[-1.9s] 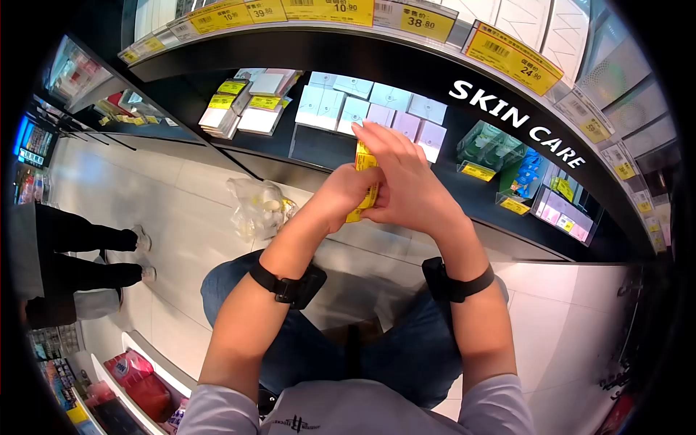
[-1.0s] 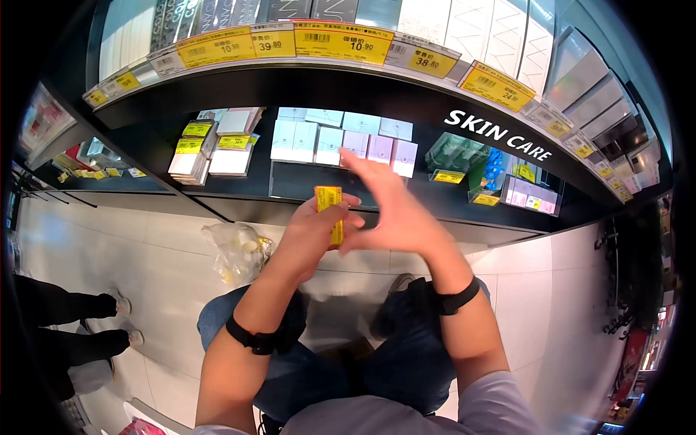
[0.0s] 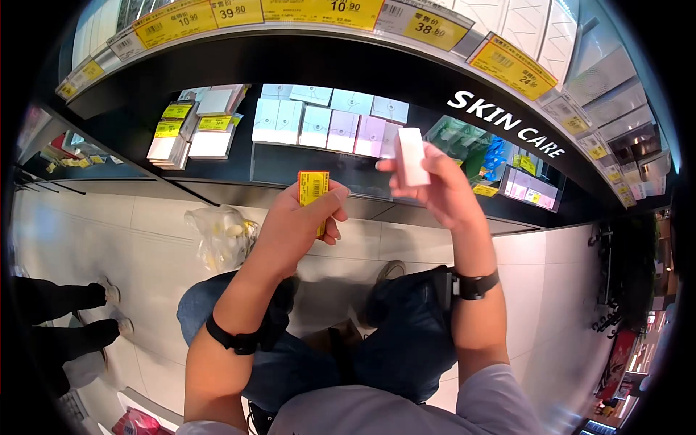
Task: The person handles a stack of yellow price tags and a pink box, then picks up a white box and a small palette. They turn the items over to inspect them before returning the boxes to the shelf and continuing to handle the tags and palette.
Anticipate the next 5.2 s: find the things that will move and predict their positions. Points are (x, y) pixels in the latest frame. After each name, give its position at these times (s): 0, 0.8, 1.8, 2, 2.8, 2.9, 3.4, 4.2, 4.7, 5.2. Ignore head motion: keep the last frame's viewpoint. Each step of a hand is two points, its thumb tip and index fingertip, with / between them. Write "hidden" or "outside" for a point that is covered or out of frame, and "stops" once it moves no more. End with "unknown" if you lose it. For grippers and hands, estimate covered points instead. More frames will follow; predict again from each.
stack of yellow price tags: (314, 199) (323, 202) (358, 250) (380, 261) (381, 267) (380, 267) (378, 267) (363, 259) (348, 259) (336, 261)
pink box: (411, 158) (390, 215) (407, 243) (416, 271) (410, 279) (409, 278) (408, 279) (456, 186) (428, 172) (409, 148)
left hand: (339, 187)/(344, 190) (364, 200)/(363, 202) (387, 245)/(378, 263) (411, 281)/(406, 269) (408, 283)/(405, 271) (408, 283)/(404, 271) (406, 284)/(402, 270) (386, 246)/(393, 260) (374, 244)/(382, 259) (360, 248)/(369, 261)
right hand: (424, 153)/(398, 139) (407, 171)/(347, 197) (415, 203)/(397, 208) (400, 226)/(410, 241) (399, 247)/(412, 253) (399, 247)/(412, 254) (399, 248)/(412, 252) (490, 145)/(438, 167) (438, 137)/(411, 155) (416, 137)/(416, 133)

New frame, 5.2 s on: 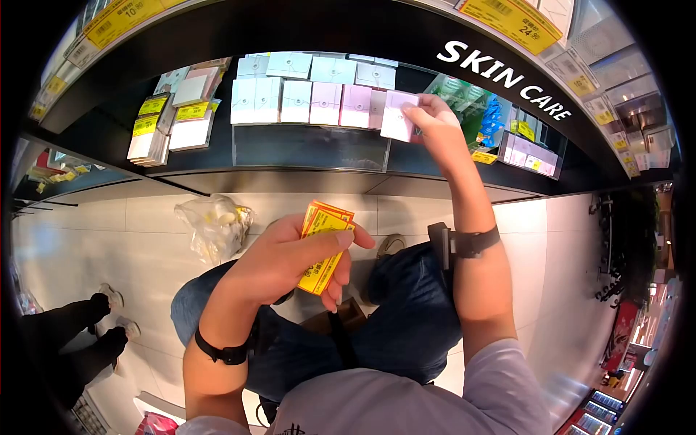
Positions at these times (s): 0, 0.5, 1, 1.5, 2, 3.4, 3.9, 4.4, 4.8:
stack of yellow price tags: (324, 246) (315, 241) (301, 226) (303, 190) (354, 194) (355, 184) (362, 190) (366, 177) (361, 169)
pink box: (399, 115) (383, 110) stops
left hand: (349, 230)/(362, 242) (337, 222)/(355, 230) (299, 198)/(343, 213) (321, 166)/(337, 174) (365, 186)/(373, 150) (335, 217)/(325, 158) (345, 220)/(334, 158) (310, 184)/(331, 176) (303, 177)/(320, 169)
right hand: (405, 102)/(406, 99) (390, 99)/(391, 102) (393, 104)/(394, 111) (354, 201)/(348, 175) (381, 197)/(379, 205) (417, 164)/(394, 172) (384, 182)/(374, 177) (394, 174)/(380, 172) (416, 156)/(393, 156)

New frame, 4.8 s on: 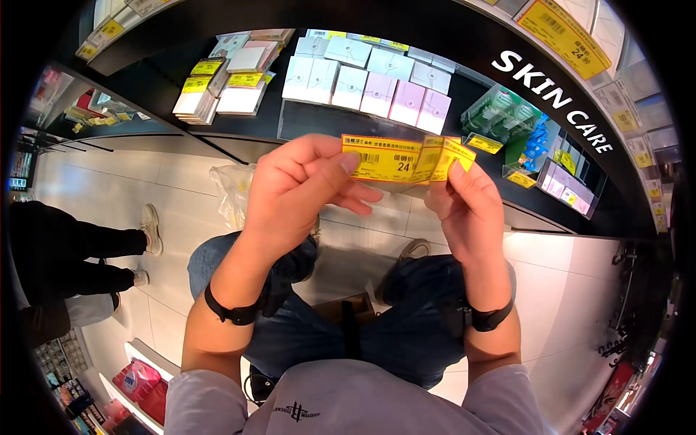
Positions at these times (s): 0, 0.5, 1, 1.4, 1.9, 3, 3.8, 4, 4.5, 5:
stack of yellow price tags: (402, 160) (404, 173) (391, 171) (395, 164) (391, 154) (395, 174) (387, 164) (387, 162) (391, 166) (385, 148)
left hand: (345, 154)/(363, 151) (355, 167)/(372, 150) (361, 171)/(363, 167) (355, 159)/(357, 163) (334, 139)/(348, 148) (361, 175)/(364, 169) (334, 140)/(351, 145) (334, 139)/(347, 141) (364, 167)/(361, 156) (374, 155)/(374, 138)
right hand: (458, 158)/(435, 154) (438, 162)/(424, 163) (426, 164)/(417, 162) (446, 160)/(430, 155) (468, 153)/(449, 145) (431, 168)/(426, 160) (481, 154)/(466, 138) (488, 157)/(473, 139) (424, 162)/(422, 155) (404, 147)/(392, 140)

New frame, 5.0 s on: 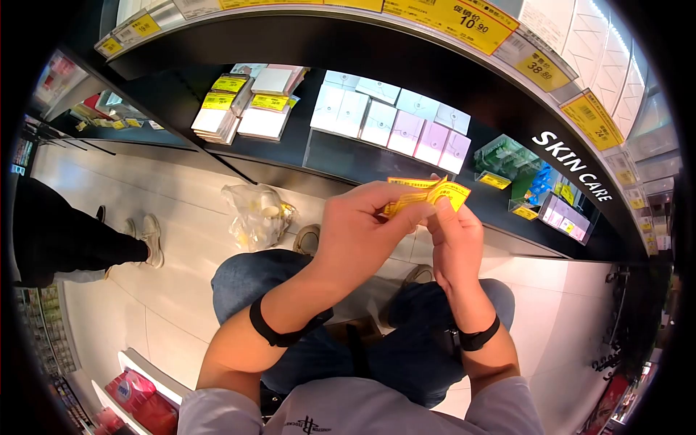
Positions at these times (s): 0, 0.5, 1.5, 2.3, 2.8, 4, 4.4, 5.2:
stack of yellow price tags: (426, 197) (454, 215) (470, 235) (452, 201) (448, 203) (346, 228) (380, 205) (382, 240)
white box: (326, 108) (326, 108) (326, 108) (330, 108) (331, 109) (295, 223) (279, 228) (346, 297)
left hand: (421, 207)/(419, 189) (456, 210)/(454, 196) (451, 223)/(449, 198) (318, 134)/(332, 81) (317, 129)/(339, 79) (283, 260)/(280, 154) (211, 204)/(302, 171) (322, 208)/(368, 294)
right hand: (441, 196)/(429, 187) (461, 223)/(480, 196) (479, 206)/(467, 191) (450, 177)/(443, 165) (442, 178)/(439, 170) (332, 199)/(306, 201) (379, 180)/(362, 183) (356, 292)/(367, 230)

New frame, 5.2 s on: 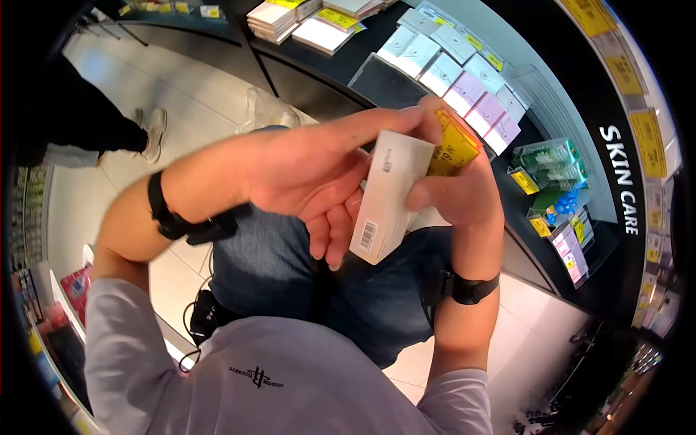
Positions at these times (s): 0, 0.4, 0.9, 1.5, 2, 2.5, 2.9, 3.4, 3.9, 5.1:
stack of yellow price tags: (450, 147) (444, 146) (442, 149) (437, 148) (472, 115) (501, 129) (514, 136) (485, 131) (458, 131) (453, 107)
white box: (389, 196) (324, 207) (331, 208) (346, 198) (377, 31) (407, 36) (408, 41) (398, 39) stops
left hand: (399, 83)/(401, 215) (424, 132)/(331, 210) (431, 128)/(336, 215) (419, 131)/(342, 210) (387, 26)/(371, 30) (384, 48)/(420, 16) (391, 57)/(420, 23) (465, 147)/(464, 149) (431, 130)/(428, 139) (400, 104)/(424, 91)
right hand: (398, 199)/(433, 134) (374, 216)/(407, 125) (373, 220)/(412, 129) (366, 211)/(407, 130) (453, 93)/(465, 101) (481, 105)/(490, 113) (528, 111)/(506, 117) (537, 121)/(499, 87) (494, 136)/(481, 115) (498, 125)/(473, 115)

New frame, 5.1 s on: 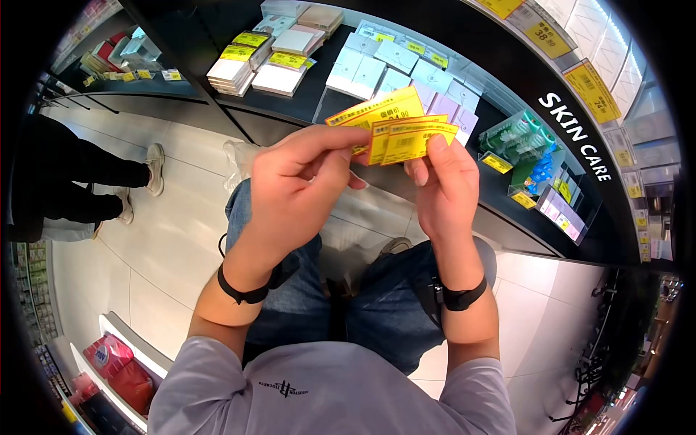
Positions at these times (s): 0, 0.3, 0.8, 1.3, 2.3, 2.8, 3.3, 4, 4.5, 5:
stack of yellow price tags: (394, 130) (392, 134) (386, 131) (386, 129) (378, 133) (374, 136) (382, 140) (367, 154) (373, 149) (352, 164)
left hand: (347, 145)/(364, 127) (365, 153)/(366, 142) (340, 135)/(347, 137) (348, 138)/(356, 118) (341, 129)/(348, 129) (349, 138)/(353, 121) (352, 138)/(354, 134) (351, 18)/(344, 11) (348, 11)/(342, 4) (354, 8)/(348, 3)
right hand: (438, 132)/(415, 129) (429, 136)/(411, 132) (454, 125)/(429, 122) (437, 129)/(416, 124) (448, 125)/(427, 125) (424, 134)/(405, 139) (406, 140)/(383, 147) (383, 147)/(363, 151) (384, 145)/(367, 145) (361, 158)/(353, 157)

